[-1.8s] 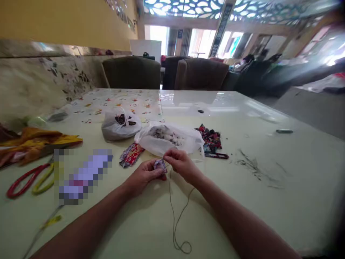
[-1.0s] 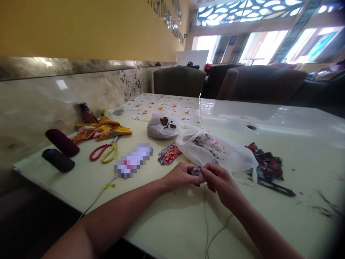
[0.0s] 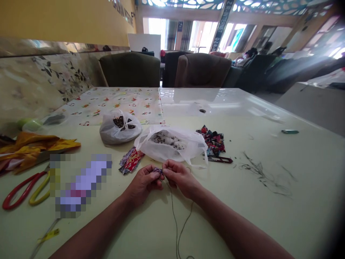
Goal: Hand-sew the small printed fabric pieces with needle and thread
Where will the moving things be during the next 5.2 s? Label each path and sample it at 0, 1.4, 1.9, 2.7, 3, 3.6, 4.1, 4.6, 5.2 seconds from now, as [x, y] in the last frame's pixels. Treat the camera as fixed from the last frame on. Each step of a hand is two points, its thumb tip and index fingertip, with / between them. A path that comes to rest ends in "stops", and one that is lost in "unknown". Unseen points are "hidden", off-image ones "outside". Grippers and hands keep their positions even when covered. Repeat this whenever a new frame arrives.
needle with dark thread: [177, 226] [173, 216] [173, 218] [175, 221] [175, 219] [176, 222] stops
left hand: [161, 173]/[160, 173] [157, 176]/[152, 180] [156, 175]/[151, 178] [158, 173]/[154, 174] [155, 172]/[153, 171] [155, 172]/[153, 168] [154, 173]/[150, 176] [157, 171]/[153, 165] [159, 170]/[158, 174]
right hand: [162, 169]/[166, 172] [162, 177]/[160, 181] [161, 178]/[158, 177] [160, 180]/[160, 184] [163, 172]/[163, 173] [162, 173]/[164, 177] [161, 178]/[162, 181] [162, 171]/[166, 175] [162, 171]/[164, 175]

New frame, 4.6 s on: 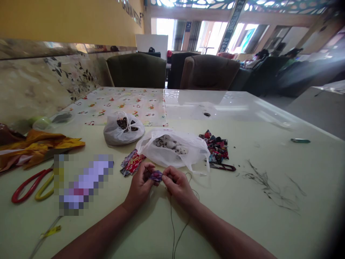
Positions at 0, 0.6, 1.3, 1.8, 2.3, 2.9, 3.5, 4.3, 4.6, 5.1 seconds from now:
small purple printed fabric pouch: [156, 176] [157, 172] [159, 170] [158, 171] [160, 167] [154, 176] [156, 177] [158, 174] stops
needle with dark thread: [174, 230] [174, 231] [174, 232] [174, 233] [174, 231] [174, 231] [174, 230] [173, 222] [171, 220] [172, 219]
left hand: [157, 176]/[153, 169] [159, 175]/[157, 179] [159, 176]/[160, 177] [157, 177]/[157, 179] [154, 169]/[155, 171] [159, 173]/[155, 173] [156, 175]/[148, 176] [158, 173]/[158, 173] stops
right hand: [161, 176]/[165, 181] [162, 176]/[164, 181] [164, 172]/[167, 177] [164, 171]/[167, 176] [165, 169]/[169, 172] [161, 180]/[161, 184] [160, 177]/[161, 180] [168, 170]/[168, 176] [165, 172]/[162, 176] [164, 173]/[162, 178]

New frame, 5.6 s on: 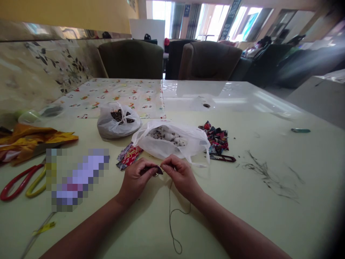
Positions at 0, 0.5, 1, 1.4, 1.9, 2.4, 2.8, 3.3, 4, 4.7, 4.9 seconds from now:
small purple printed fabric pouch: [158, 170] [156, 166] [156, 171] [157, 171] [153, 168] stops

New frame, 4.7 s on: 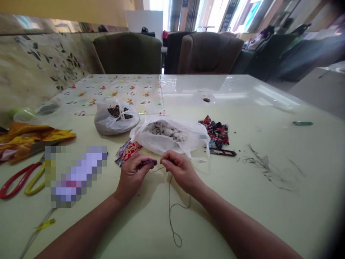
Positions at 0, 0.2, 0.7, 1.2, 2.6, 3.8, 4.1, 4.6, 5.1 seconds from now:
small purple printed fabric pouch: [151, 163] [152, 163] [154, 165] [155, 172] [139, 160] [152, 170] [157, 165] [149, 168] [147, 168]
needle with dark thread: [170, 206] [170, 207] [167, 209] [160, 215] [168, 224] [173, 217] [172, 215] [174, 226] [165, 213]
left hand: [153, 162]/[155, 161] [154, 164]/[155, 162] [157, 165]/[157, 165] [155, 165]/[156, 169] [137, 150]/[138, 157] [153, 159]/[152, 166] [149, 157]/[157, 155] [143, 153]/[153, 164] [143, 154]/[152, 164]
right hand: [162, 161]/[163, 166] [162, 160]/[163, 164] [158, 162]/[161, 164] [157, 167]/[161, 170] [161, 158]/[166, 168] [158, 168]/[154, 163] [165, 163]/[165, 167] [164, 165]/[158, 163] [153, 178]/[146, 173]

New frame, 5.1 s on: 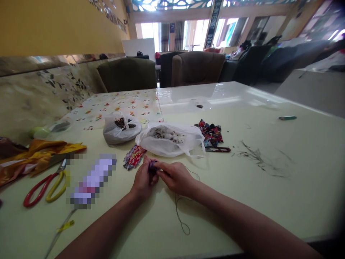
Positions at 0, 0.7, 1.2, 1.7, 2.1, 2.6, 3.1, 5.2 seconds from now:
small wad of white stuffing: hidden hidden hidden hidden [171, 140] [153, 164] [150, 165] hidden
right hand: [158, 175]/[152, 171] [184, 136]/[180, 138] [175, 139]/[172, 138] unknown

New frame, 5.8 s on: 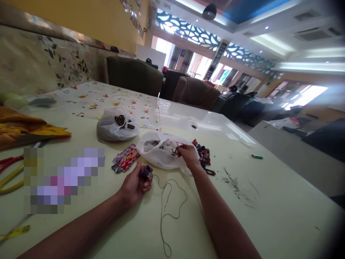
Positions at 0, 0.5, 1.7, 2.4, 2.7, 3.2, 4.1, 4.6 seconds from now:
right hand: [179, 150]/[175, 149] [182, 146]/[179, 147] [154, 175]/[149, 175] [159, 174]/[151, 172] [155, 171]/[151, 173] [151, 172]/[146, 174] [151, 177]/[145, 179] [151, 182]/[146, 185]

